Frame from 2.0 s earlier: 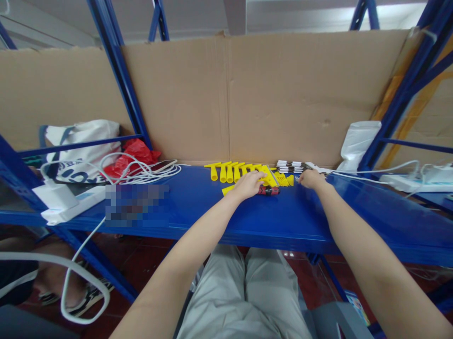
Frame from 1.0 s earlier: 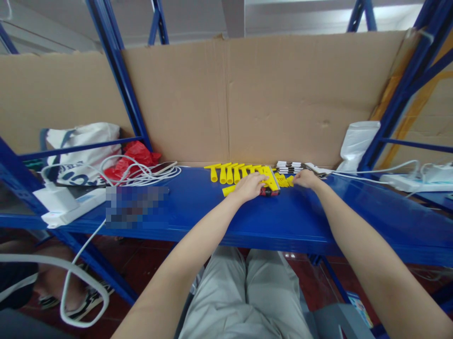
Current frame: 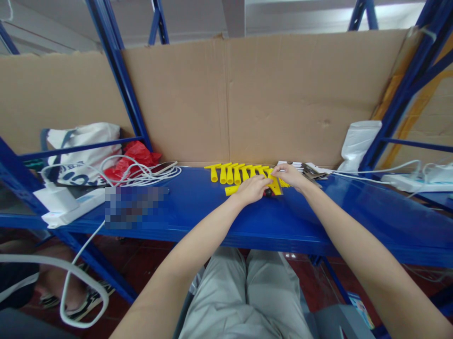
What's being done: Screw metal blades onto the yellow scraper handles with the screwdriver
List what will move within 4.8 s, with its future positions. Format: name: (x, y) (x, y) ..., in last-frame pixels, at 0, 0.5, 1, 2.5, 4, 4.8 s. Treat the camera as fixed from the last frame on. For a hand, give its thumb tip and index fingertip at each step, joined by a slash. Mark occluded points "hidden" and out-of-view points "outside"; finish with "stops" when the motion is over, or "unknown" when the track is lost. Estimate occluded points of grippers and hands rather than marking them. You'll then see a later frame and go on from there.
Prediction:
yellow scraper with metal blade: (255, 185) (253, 184) (253, 183) (236, 176) (242, 189) (247, 189)
left hand: (266, 186)/(272, 183) (263, 182)/(268, 178) (262, 182)/(266, 173) (241, 166)/(240, 165) (253, 180)/(251, 178) (260, 181)/(258, 179)
right hand: (272, 173)/(272, 176) (270, 172)/(271, 172) (266, 175)/(269, 178) (306, 181)/(305, 182) (300, 182)/(298, 184) (267, 175)/(268, 177)

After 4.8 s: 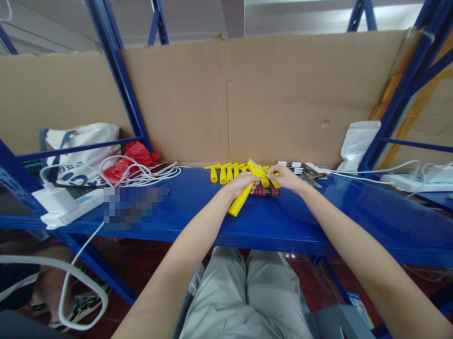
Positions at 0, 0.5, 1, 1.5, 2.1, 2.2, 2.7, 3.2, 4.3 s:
red and black screwdriver: (261, 192) (261, 192) (261, 192) (261, 192) (259, 191) (259, 191) (264, 179) (285, 164) (285, 160)
left hand: (260, 181)/(257, 179) (260, 182)/(259, 181) (261, 179)/(257, 175) (262, 172)/(256, 173) (248, 174)/(246, 173) (248, 174)/(246, 173) (248, 174)/(246, 173) (250, 176)/(247, 174) (251, 178)/(250, 175)
right hand: (267, 175)/(268, 177) (265, 175)/(266, 177) (265, 172)/(265, 168) (263, 168)/(263, 169) (266, 196)/(274, 196) (266, 196)/(275, 196) (271, 170)/(278, 174) (303, 141)/(297, 148) (307, 140)/(303, 147)

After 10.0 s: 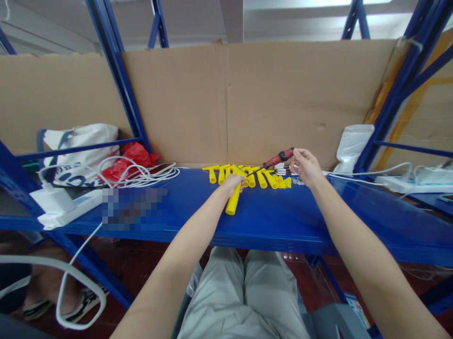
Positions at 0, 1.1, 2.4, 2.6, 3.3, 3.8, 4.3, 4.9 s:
red and black screwdriver: (275, 160) (277, 163) (278, 162) (279, 162) (280, 167) (270, 176) (261, 189) (259, 191)
left hand: (245, 180)/(244, 177) (245, 181)/(244, 178) (246, 181)/(244, 177) (246, 181)/(245, 177) (247, 179)/(247, 177) (247, 179)/(246, 177) (248, 177)/(249, 173) (250, 182)/(255, 176)
right hand: (293, 150)/(295, 153) (294, 147)/(295, 154) (292, 150)/(299, 156) (292, 149)/(300, 156) (292, 150)/(301, 157) (282, 166)/(284, 168) (273, 184)/(275, 187) (279, 183)/(280, 186)

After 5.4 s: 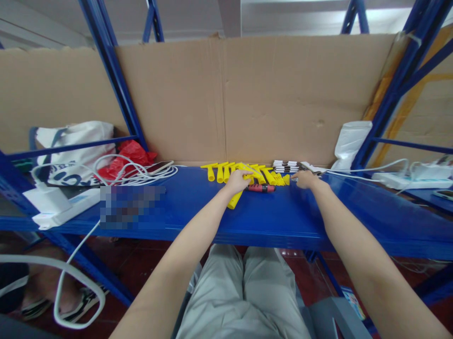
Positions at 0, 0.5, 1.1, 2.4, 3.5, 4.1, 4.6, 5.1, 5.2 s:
left hand: (248, 180)/(254, 174) (249, 180)/(255, 174) (250, 180)/(255, 174) (257, 181)/(262, 172) stops
right hand: (299, 183)/(290, 179) (299, 184)/(292, 183) (295, 182)/(292, 183) (266, 174)/(266, 176) (264, 172)/(265, 171) (264, 174)/(268, 170) (261, 175)/(265, 176) stops

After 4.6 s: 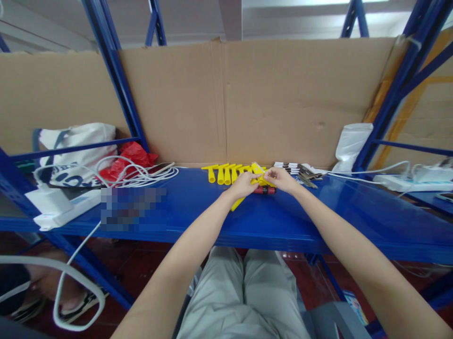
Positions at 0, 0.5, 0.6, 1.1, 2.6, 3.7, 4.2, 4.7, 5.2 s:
left hand: (256, 183)/(263, 175) (257, 183)/(264, 175) (256, 183)/(264, 175) (256, 183)/(263, 174) (253, 182)/(267, 171) (253, 178)/(254, 163) (256, 179)/(256, 165) stops
right hand: (262, 177)/(266, 178) (260, 176)/(267, 175) (261, 176)/(267, 176) (264, 176)/(267, 177) (267, 172)/(269, 168) (294, 183)/(291, 184) (293, 184)/(289, 184) (295, 187)/(294, 191) (293, 185)/(295, 190)

